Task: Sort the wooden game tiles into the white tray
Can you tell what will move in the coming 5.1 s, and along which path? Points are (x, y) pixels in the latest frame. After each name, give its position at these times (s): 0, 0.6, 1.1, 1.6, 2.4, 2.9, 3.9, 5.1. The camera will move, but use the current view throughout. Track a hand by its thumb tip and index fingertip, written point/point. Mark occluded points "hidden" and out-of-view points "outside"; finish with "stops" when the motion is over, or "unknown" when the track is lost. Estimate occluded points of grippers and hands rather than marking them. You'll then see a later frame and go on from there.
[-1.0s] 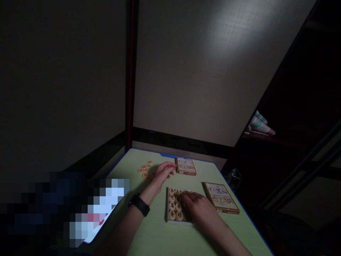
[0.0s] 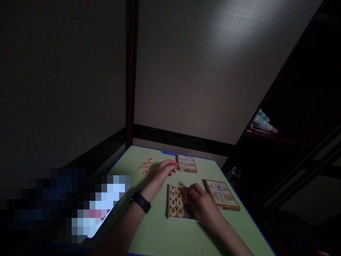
left hand: (176, 167)/(177, 166) (176, 167)/(177, 166) (175, 166)/(177, 165) (146, 178)/(153, 173) (157, 172)/(159, 175) (157, 171)/(161, 172) (186, 174)/(187, 169) (185, 183)/(183, 176)
right hand: (187, 197)/(181, 194) (186, 198)/(179, 195) (190, 191)/(184, 190) (195, 179)/(190, 176) (193, 180)/(188, 179) (194, 180)/(188, 178) (197, 174)/(194, 171) (187, 186)/(178, 173)

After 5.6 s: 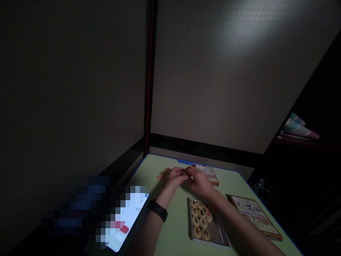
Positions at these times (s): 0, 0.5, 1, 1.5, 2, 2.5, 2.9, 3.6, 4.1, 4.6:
round wooden tile with red character: hidden (191, 172) (192, 173) (193, 174) (194, 171) (193, 174) (194, 172) (180, 180) (175, 181) (175, 181)
round wooden tile with red character: hidden hidden hidden hidden (191, 171) (191, 172) (191, 172) (188, 177) (187, 179) (182, 181)
left hand: (189, 177)/(185, 172) (189, 168)/(189, 170) (190, 168)/(191, 172) (192, 172)/(191, 171) (190, 169)/(190, 170) (193, 173)/(192, 171) (187, 165)/(187, 167) (213, 204)/(210, 211) (215, 206)/(213, 215) (213, 205)/(211, 210)
right hand: (189, 179)/(183, 176) (189, 172)/(189, 168) (189, 175)/(189, 172) (190, 176)/(190, 169) (194, 173)/(194, 167) (192, 176)/(190, 169) (194, 174)/(192, 167) (181, 182)/(179, 183) (187, 184)/(186, 182) (182, 186)/(181, 185)

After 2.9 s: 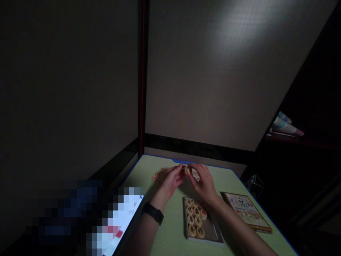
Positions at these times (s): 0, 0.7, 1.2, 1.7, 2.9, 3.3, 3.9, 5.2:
round wooden tile with red character: (188, 171) (175, 179) (171, 182) stops
round wooden tile with red character: (186, 171) (183, 176) (182, 178) (178, 181) hidden hidden hidden hidden
left hand: (182, 164)/(182, 167) (207, 201)/(204, 208) (209, 204)/(208, 213) (207, 203)/(206, 208) (206, 202)/(204, 207) (207, 201)/(205, 206) stops
right hand: (188, 173)/(187, 166) (176, 182)/(174, 183) (183, 183)/(181, 182) (178, 185)/(177, 184) (168, 172)/(162, 170) (165, 176)/(160, 176) unknown

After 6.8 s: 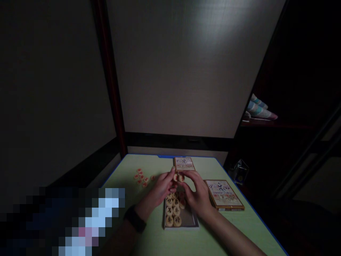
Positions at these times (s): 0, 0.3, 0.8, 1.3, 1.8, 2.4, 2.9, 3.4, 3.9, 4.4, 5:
round wooden tile with red character: (152, 178) (152, 178) (152, 178) (152, 178) (152, 178) hidden hidden (164, 167) (183, 173) (182, 178) hidden
pair of round wooden tiles: (178, 177) (179, 180) (180, 178) (176, 174) (161, 175) hidden hidden hidden hidden (160, 173) (160, 173)
left hand: (176, 169)/(178, 178) (179, 171)/(180, 179) (182, 177)/(182, 181) (158, 169)/(158, 171) (146, 181)/(149, 178) (137, 161)/(139, 158) (136, 160)/(138, 158) (162, 163)/(165, 165) (175, 170)/(180, 172) (179, 175)/(182, 176) (180, 180)/(181, 175)
right hand: (183, 181)/(182, 174) (182, 184)/(179, 175) (182, 183)/(181, 174) (177, 177)/(173, 173) (163, 176)/(158, 176) (154, 177)/(152, 179) (147, 183)/(147, 182) (166, 170)/(163, 167) (186, 178)/(184, 169) (181, 183)/(179, 175) (180, 185)/(177, 177)

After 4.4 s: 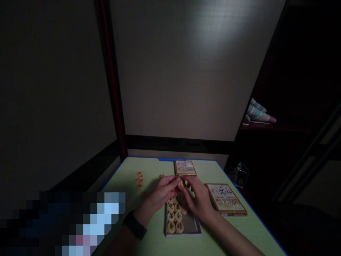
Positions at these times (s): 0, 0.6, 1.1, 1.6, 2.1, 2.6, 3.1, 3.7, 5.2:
pair of round wooden tiles: (161, 176) (161, 176) (161, 176) (161, 176) (161, 176) (161, 176) (168, 178) (179, 179) (183, 183)
left hand: (181, 179)/(183, 180) (182, 184)/(183, 179) (181, 194)/(186, 190) unknown
right hand: (183, 187)/(180, 179) (182, 189)/(179, 181) (195, 212)/(189, 211) (192, 209)/(187, 209) (194, 208)/(188, 207) (170, 179)/(166, 174) (160, 179)/(156, 181) (181, 183)/(178, 177) (185, 188)/(183, 178)

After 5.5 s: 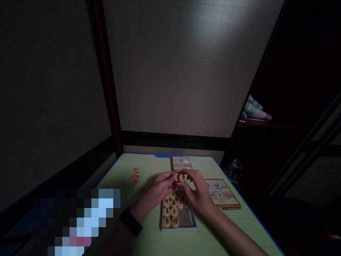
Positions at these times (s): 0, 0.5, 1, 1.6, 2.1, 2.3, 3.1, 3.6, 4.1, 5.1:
left hand: (178, 177)/(180, 177) (179, 180)/(181, 175) (179, 180)/(182, 173) (177, 177)/(179, 175) (177, 175)/(180, 179) (177, 175)/(180, 179) (178, 180)/(180, 176) (178, 180)/(179, 176) (178, 180)/(179, 176) (172, 174)/(174, 172)
right hand: (181, 183)/(180, 172) (180, 186)/(177, 174) (180, 185)/(178, 173) (181, 185)/(179, 174) (178, 187)/(177, 177) (178, 187)/(177, 179) (179, 186)/(178, 177) (179, 187)/(176, 177) (180, 187)/(176, 178) (181, 182)/(181, 174)

